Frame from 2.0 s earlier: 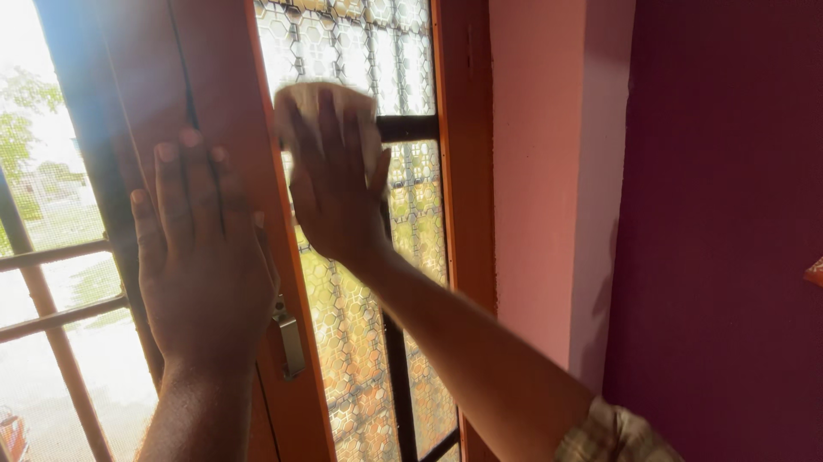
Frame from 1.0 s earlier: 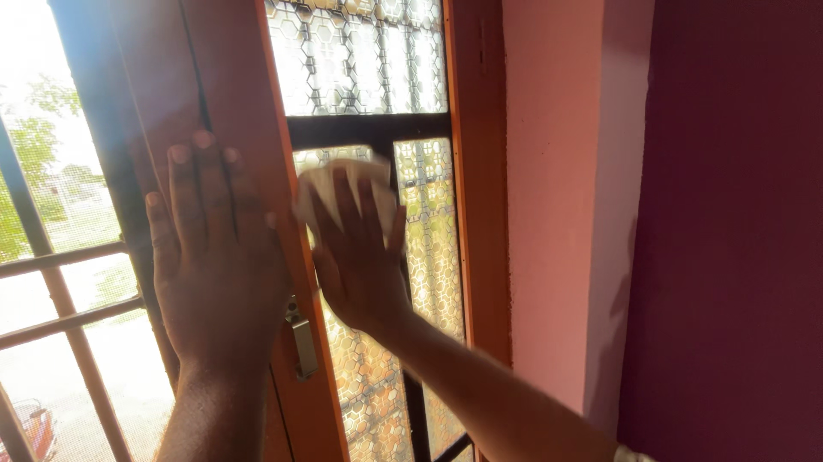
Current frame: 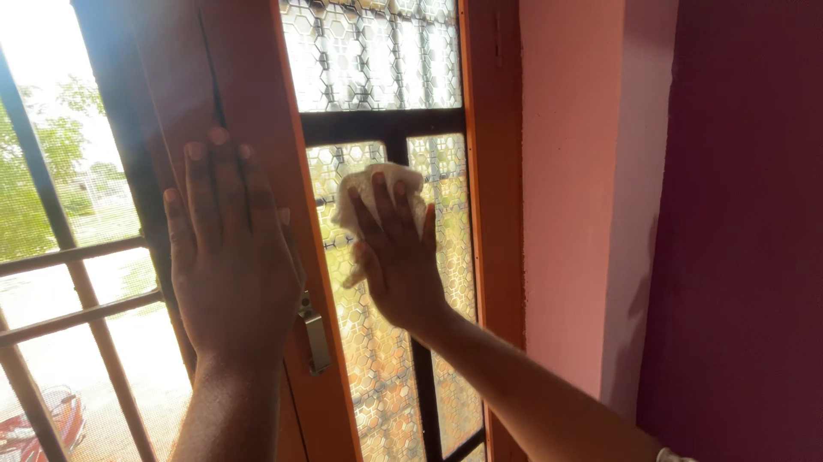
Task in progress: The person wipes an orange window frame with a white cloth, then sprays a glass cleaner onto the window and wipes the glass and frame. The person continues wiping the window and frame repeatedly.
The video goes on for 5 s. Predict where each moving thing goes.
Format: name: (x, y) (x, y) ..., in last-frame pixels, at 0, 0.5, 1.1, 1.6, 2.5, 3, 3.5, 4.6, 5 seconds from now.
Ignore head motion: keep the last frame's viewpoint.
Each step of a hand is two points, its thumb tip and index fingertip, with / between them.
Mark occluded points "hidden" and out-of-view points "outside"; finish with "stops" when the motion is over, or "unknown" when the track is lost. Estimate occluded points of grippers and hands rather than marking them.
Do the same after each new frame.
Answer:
white cloth: (379, 208) (389, 132) (396, 139) (416, 221) (421, 206) (435, 121) (443, 177) (431, 159) (384, 175)
left hand: (278, 210)/(237, 153) (280, 212)/(252, 152) (297, 217)/(282, 158) (303, 193)/(283, 146) (322, 193)/(312, 139) (328, 197)/(321, 141) (328, 194)/(324, 142) (322, 197)/(315, 143) (320, 208)/(301, 148)
right hand: (366, 238)/(359, 190) (365, 159)/(364, 107) (373, 163)/(376, 115) (391, 245)/(402, 196) (394, 232)/(409, 180) (406, 142)/(424, 82) (413, 192)/(431, 143) (408, 178)/(419, 126) (355, 218)/(368, 157)

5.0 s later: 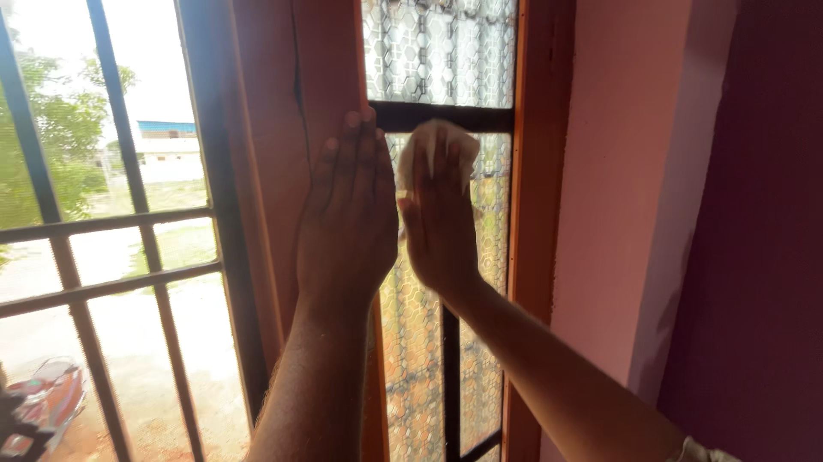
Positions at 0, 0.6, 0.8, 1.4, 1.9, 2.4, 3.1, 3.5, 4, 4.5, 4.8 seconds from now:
white cloth: (438, 160) (411, 170) (412, 217) (406, 229) (410, 259) (414, 298) (427, 281) (434, 288) (441, 286) (444, 285) (450, 291)
left hand: (381, 187)/(368, 129) (375, 241)/(364, 190) (372, 257)/(354, 206) (359, 274)/(346, 230) (343, 280)/(338, 228) (355, 278)/(341, 232) (350, 324)/(347, 280) (368, 341)/(355, 293) (385, 332)/(388, 299) (366, 352)/(361, 306) (366, 356)/(360, 308)
right hand: (409, 200)/(425, 143) (383, 206)/(385, 155) (382, 257)/(388, 206) (378, 263)/(382, 216) (392, 286)/(392, 238) (389, 335)/(395, 287) (407, 311)/(407, 267) (412, 321)/(413, 275) (415, 322)/(421, 275) (417, 320)/(426, 272) (426, 325)/(434, 277)

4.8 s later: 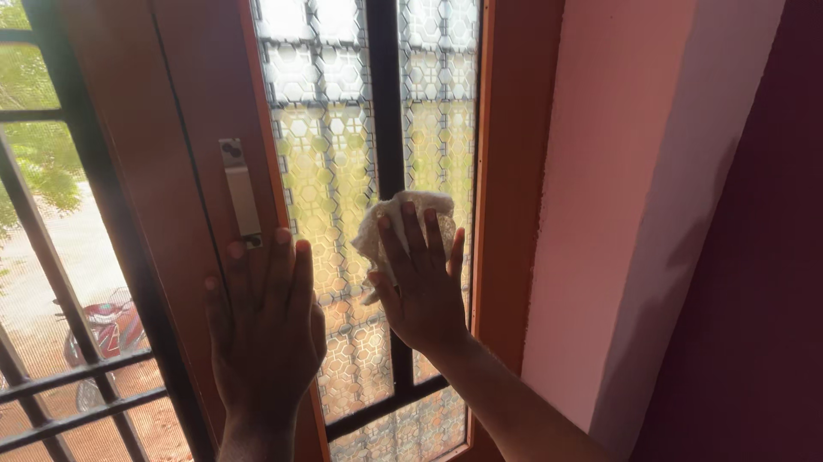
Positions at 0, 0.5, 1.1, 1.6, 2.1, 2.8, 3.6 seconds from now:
white cloth: (405, 234) (416, 230) (415, 236) (417, 238) (413, 256) (414, 261) (417, 250)
left hand: (303, 297)/(295, 246) (319, 314)/(308, 273) (310, 317)/(310, 274) (303, 291)/(301, 239) (295, 270)/(289, 221) (294, 268)/(288, 216) (308, 282)/(297, 231)
right hand: (375, 270)/(386, 217) (388, 261)/(399, 210) (388, 265)/(404, 219) (391, 268)/(409, 223) (384, 281)/(403, 236) (386, 287)/(410, 237) (388, 278)/(413, 230)

